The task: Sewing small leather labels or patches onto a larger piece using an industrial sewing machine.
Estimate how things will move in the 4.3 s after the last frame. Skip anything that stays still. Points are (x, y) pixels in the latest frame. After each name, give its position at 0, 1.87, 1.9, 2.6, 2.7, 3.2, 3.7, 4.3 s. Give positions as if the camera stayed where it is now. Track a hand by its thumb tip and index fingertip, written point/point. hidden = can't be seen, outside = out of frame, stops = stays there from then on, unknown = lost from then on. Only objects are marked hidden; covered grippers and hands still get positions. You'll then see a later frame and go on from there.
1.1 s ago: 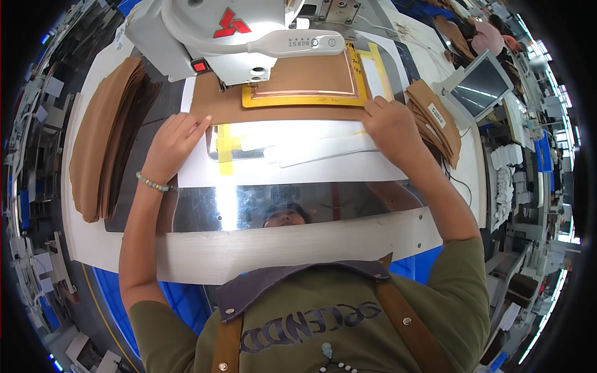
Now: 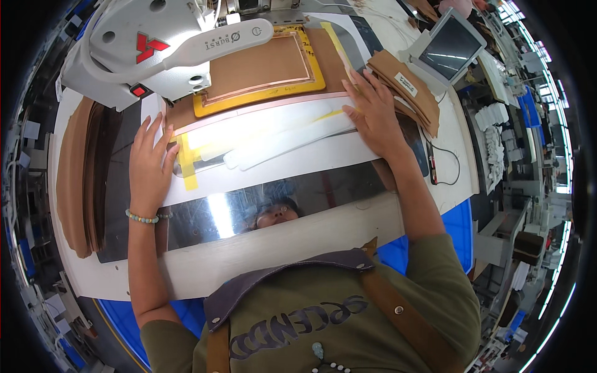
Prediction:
small brown patch with white label: (404, 85) (396, 80) (394, 80) (252, 61) (245, 70) (239, 77) (240, 78) (243, 74)
left hand: (173, 146)/(171, 126) (166, 150)/(168, 126) (166, 150)/(168, 126) (160, 147)/(157, 119) (157, 139)/(156, 115) (187, 95)/(193, 81) (192, 86)/(201, 73) (165, 102)/(169, 92)
right hand: (345, 109)/(345, 85) (406, 77)/(412, 76) (400, 80)/(408, 84) (255, 46)/(247, 47) (257, 55)/(247, 60) (243, 68)/(238, 69) (238, 70)/(229, 70) (235, 95)/(210, 102)

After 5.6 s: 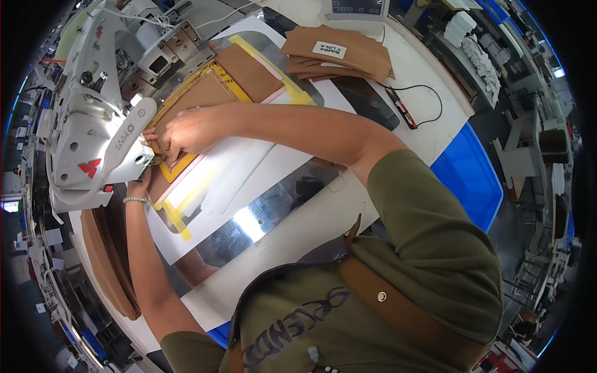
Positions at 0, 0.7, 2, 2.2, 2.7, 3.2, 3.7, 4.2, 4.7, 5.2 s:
large brown fabric panel: (199, 115) (205, 140) (210, 149) (207, 151) (198, 161) (181, 176) (165, 192) (158, 204) (152, 211) (153, 205)
small brown patch with white label: (194, 112) (202, 141) (205, 153) (202, 155) (194, 163) (178, 179) (161, 196) (155, 207) (148, 213) (149, 207)
left hand: (147, 160)/(143, 152) (146, 187)/(150, 179) (211, 176)/(202, 152) (210, 176)/(201, 151) (219, 169)/(210, 146) (214, 170)/(201, 148) (196, 175)/(187, 155) (182, 179)/(177, 164) (179, 215)/(174, 194) (198, 220)/(192, 193)
right hand: (185, 152)/(176, 164) (189, 156)/(180, 156) (262, 115)/(238, 108) (258, 116)/(236, 110) (243, 126)/(228, 121) (222, 141)/(214, 138) (209, 152)/(194, 149) (259, 125)/(245, 121) (205, 185)/(185, 190) (220, 198)/(205, 198)

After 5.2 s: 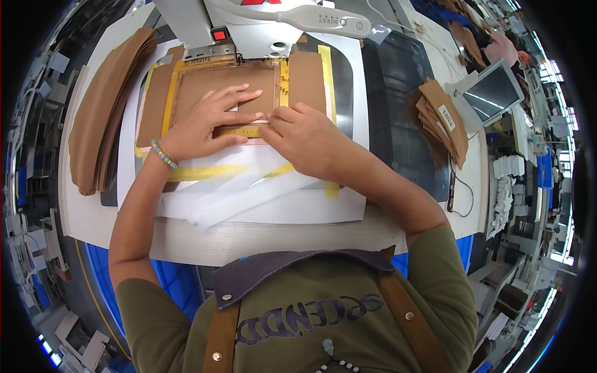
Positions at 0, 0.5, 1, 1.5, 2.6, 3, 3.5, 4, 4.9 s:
large brown fabric panel: (228, 95) (231, 88) (229, 68) (231, 59) (258, 59) (302, 57) (281, 51) (100, 181) (103, 285)
small brown patch with white label: (228, 93) (229, 87) (229, 69) (232, 63) (261, 63) (311, 59) (283, 52) (98, 196) hidden
translucent white backing strip: (231, 187) (231, 187) (231, 187) (231, 187) (267, 116) (309, 113) (301, 105) (293, 98) (293, 84)
left hand: (244, 146)/(261, 119) (246, 136)/(262, 108) (251, 102)/(257, 89) (247, 81)/(250, 75) (183, 68)/(180, 51) (222, 56)/(219, 50) (217, 53)/(213, 55) (58, 246)/(57, 237) (88, 317)/(83, 309)
right hand: (284, 145)/(270, 133) (322, 107)/(305, 97) (323, 95)/(313, 88) (308, 105)/(297, 97) (295, 121)/(282, 107) (301, 111)/(298, 100) (316, 112)/(318, 103) (322, 87)/(323, 86) (329, 73)/(322, 71)

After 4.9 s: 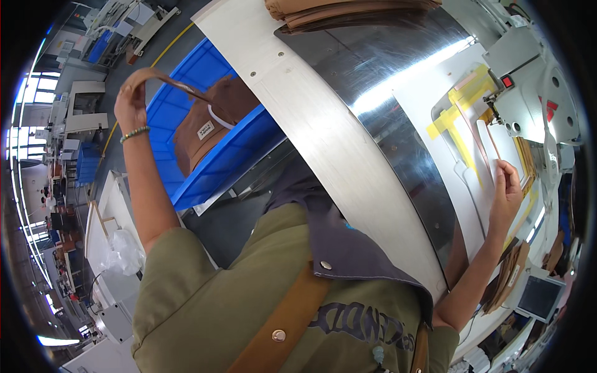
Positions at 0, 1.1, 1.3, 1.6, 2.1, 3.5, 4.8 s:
large brown fabric panel: (173, 83) (205, 122) (205, 122) (205, 122) hidden hidden hidden
translucent white backing strip: (488, 149) (482, 153) (486, 162) (516, 156) (496, 150) hidden (492, 157)
left hand: (125, 88)/(130, 79) (171, 160)/(159, 157) (185, 133)/(181, 133) (202, 41)/(205, 34) (436, 131)/(449, 113) (463, 165)/(462, 127) (459, 166)/(466, 125)
right hand: (501, 168)/(498, 162) (494, 168)/(491, 161) (492, 169)/(489, 161) (524, 178)/(521, 167) (498, 168)/(493, 162) (498, 162)/(494, 156) (501, 164)/(498, 158)

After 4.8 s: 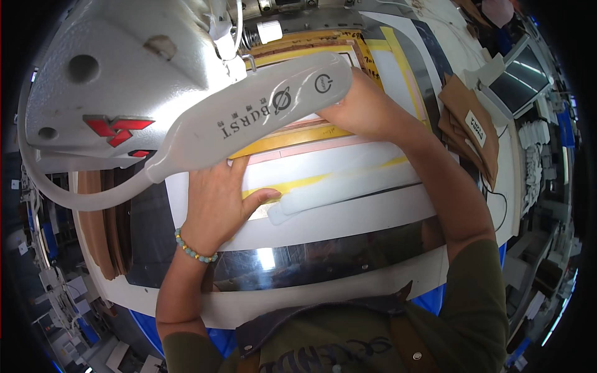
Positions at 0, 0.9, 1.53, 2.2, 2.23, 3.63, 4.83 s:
translucent white backing strip: (294, 121) (282, 121) (288, 114) (298, 107) (299, 106) (303, 104) (303, 104)
large brown fabric panel: (91, 214) (91, 214) (91, 214) (91, 214) (91, 214) (92, 196) (130, 182)
left hand: (282, 194)/(248, 136) (281, 197)/(248, 133) (277, 189)/(247, 128) (273, 177)/(252, 125) (273, 177)/(252, 126) (98, 163)/(97, 161) (170, 206)/(172, 198)
right hand: (313, 102)/(304, 100) (303, 100)/(294, 97) (322, 100)/(318, 93) (359, 102)/(357, 95) (360, 102)/(357, 95) (424, 132)/(413, 122) (290, 200)/(266, 194)

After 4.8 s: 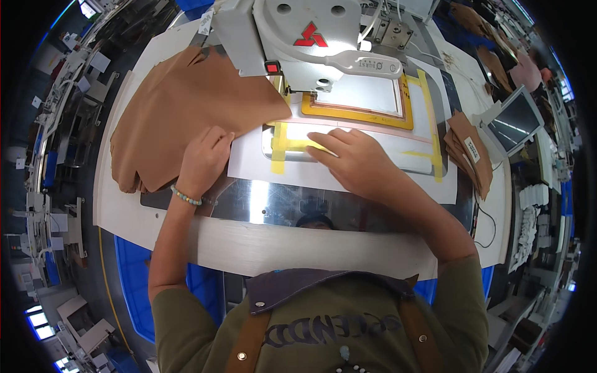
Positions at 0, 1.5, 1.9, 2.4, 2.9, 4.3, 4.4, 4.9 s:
large brown fabric panel: (207, 104) (233, 111) (254, 106) (247, 115) (237, 122) (246, 117) stops
left hand: (227, 142)/(233, 134) (152, 162)/(156, 149) (173, 151)/(176, 144) (161, 136)/(163, 132) (149, 167)/(150, 162) (317, 166)/(330, 135) (316, 162)/(325, 129) (338, 178)/(345, 134)
right hand: (332, 162)/(318, 150) (288, 137)/(291, 137) (333, 134)/(338, 134) (375, 127)/(371, 120) (318, 93)/(300, 85) (386, 153)/(404, 128) (390, 147)/(412, 124) (384, 158)/(396, 130)

